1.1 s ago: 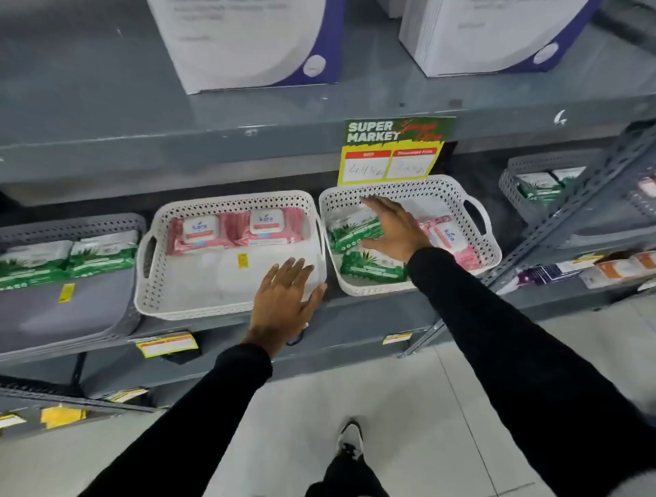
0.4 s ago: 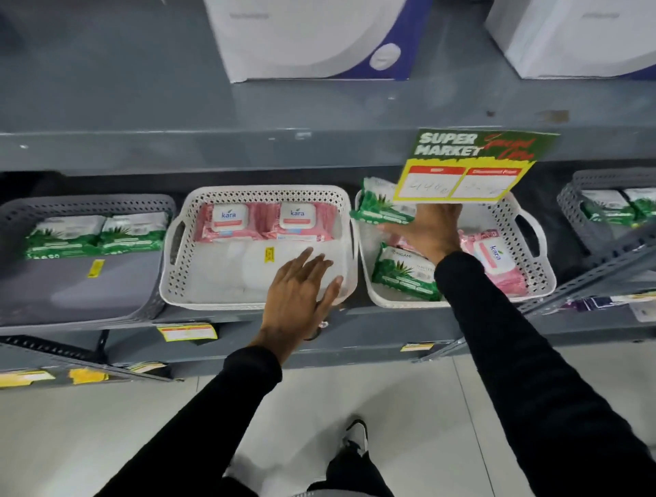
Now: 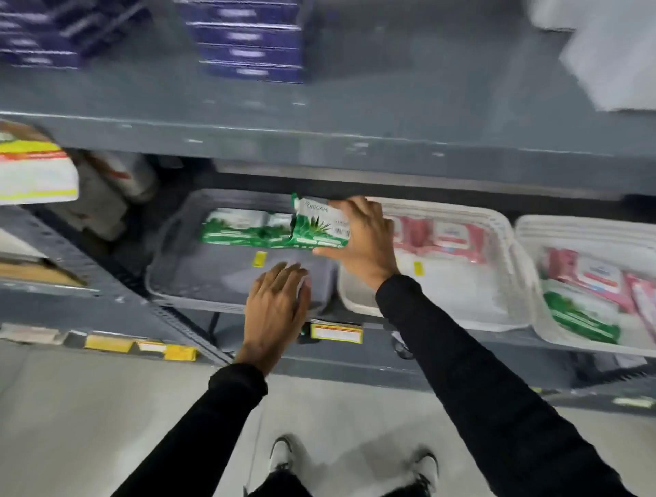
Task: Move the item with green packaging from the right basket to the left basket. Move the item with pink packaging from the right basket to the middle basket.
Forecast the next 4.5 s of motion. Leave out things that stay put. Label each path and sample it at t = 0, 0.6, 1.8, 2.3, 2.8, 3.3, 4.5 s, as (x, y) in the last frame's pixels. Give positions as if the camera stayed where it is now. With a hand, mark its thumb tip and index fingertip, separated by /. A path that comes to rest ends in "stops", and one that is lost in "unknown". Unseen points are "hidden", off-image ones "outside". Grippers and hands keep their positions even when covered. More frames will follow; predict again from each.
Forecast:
green and white wipes pack: (320, 225) (227, 250) stops
green and white wipes pack: (581, 313) (581, 313) (587, 293) (405, 232) (284, 251) (298, 254) (298, 254)
pink Kara wipes pack: (591, 277) (591, 277) (591, 277) (591, 277) (591, 277) (591, 277) (457, 246)
left hand: (296, 283)/(296, 277) (238, 292)/(240, 301) (513, 330)/(507, 323) (361, 285)/(366, 276) (262, 300)/(267, 305) (389, 298)/(395, 290) (424, 311)/(422, 317)
right hand: (305, 253)/(322, 209) (234, 267)/(244, 220) (581, 319)/(596, 278) (401, 267)/(418, 221) (284, 279)/(291, 234) (423, 252)/(438, 213) (451, 277)/(470, 225)

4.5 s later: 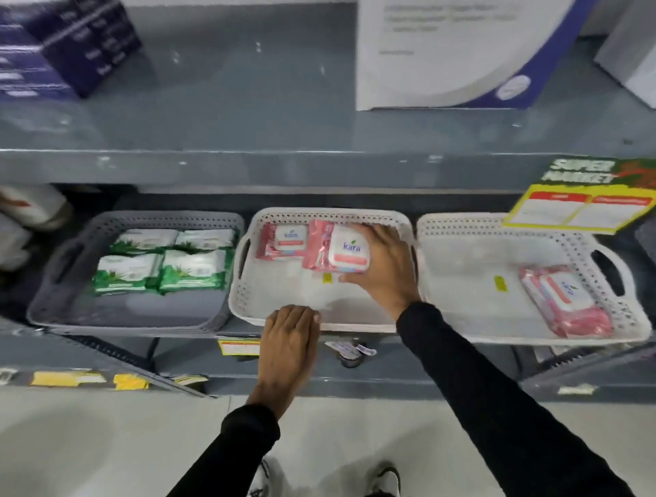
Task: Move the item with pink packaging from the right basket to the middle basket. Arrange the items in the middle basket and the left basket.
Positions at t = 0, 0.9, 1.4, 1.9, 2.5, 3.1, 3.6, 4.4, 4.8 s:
pink Kara wipes pack: (343, 249) (293, 273) (293, 273) (293, 273) (293, 273) (293, 274) (295, 274) (294, 278) (283, 275)
pink Kara wipes pack: (566, 299) (566, 299) (549, 286) (402, 240) (353, 268) (358, 272) (354, 272) (354, 278) (367, 281)
left hand: (310, 317)/(313, 324) (376, 333)/(372, 323) (411, 334)/(408, 322) (349, 326)/(348, 319) (316, 320)/(317, 312) (299, 284)/(304, 257) (298, 246)/(299, 228) (308, 251)/(307, 228) (246, 244)/(256, 224)
right hand: (337, 281)/(352, 228) (466, 264)/(494, 236) (546, 308)/(570, 283) (402, 271)/(410, 220) (371, 284)/(352, 245) (358, 294)/(356, 252) (343, 244)/(351, 221) (350, 253)/(357, 228) (273, 234)/(281, 206)

